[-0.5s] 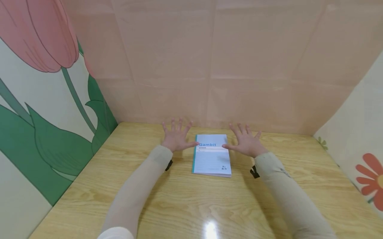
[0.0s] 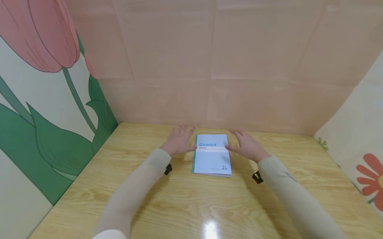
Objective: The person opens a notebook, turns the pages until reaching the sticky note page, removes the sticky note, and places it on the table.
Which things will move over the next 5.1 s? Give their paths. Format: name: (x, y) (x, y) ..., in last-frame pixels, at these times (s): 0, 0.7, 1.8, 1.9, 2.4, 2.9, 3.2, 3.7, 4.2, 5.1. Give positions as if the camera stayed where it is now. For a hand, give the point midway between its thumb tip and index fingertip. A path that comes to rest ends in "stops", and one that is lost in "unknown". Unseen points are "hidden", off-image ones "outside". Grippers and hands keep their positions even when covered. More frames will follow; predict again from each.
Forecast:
right hand: (234, 138) (234, 161) unknown

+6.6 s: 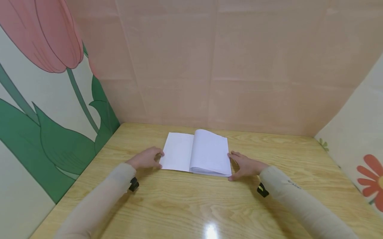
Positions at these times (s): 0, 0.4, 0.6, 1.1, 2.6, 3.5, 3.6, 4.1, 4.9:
left hand: (170, 162) (170, 163) (170, 161) (185, 142) (221, 170) (222, 168) (222, 167) (221, 168) (218, 159)

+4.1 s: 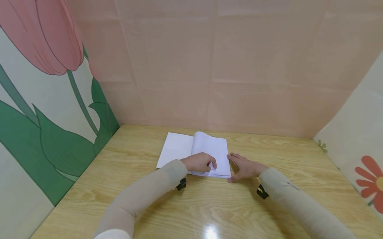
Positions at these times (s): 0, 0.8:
left hand: (220, 170) (217, 160)

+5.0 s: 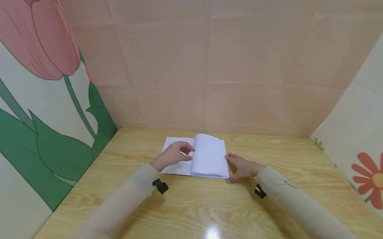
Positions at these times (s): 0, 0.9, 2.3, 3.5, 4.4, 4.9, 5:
left hand: (200, 156) (223, 174) (222, 166) (217, 159) (181, 152) (171, 161) (171, 162)

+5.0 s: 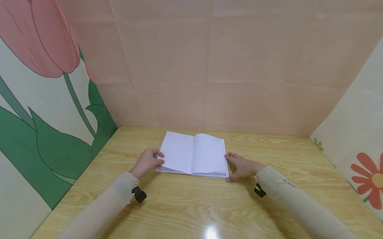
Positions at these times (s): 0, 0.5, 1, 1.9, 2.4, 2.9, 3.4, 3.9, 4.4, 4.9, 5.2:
left hand: (171, 161) (171, 166) (170, 167) (170, 166) (199, 151) (228, 165) (228, 171) (228, 168) (224, 164) (225, 167) (223, 161)

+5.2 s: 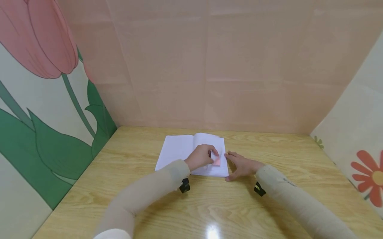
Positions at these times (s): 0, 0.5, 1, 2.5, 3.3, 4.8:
pink sticky note: (216, 160) (216, 160) (216, 160) (216, 160) (216, 160) (212, 153)
left hand: (222, 160) (205, 148) (183, 150) (169, 167) stops

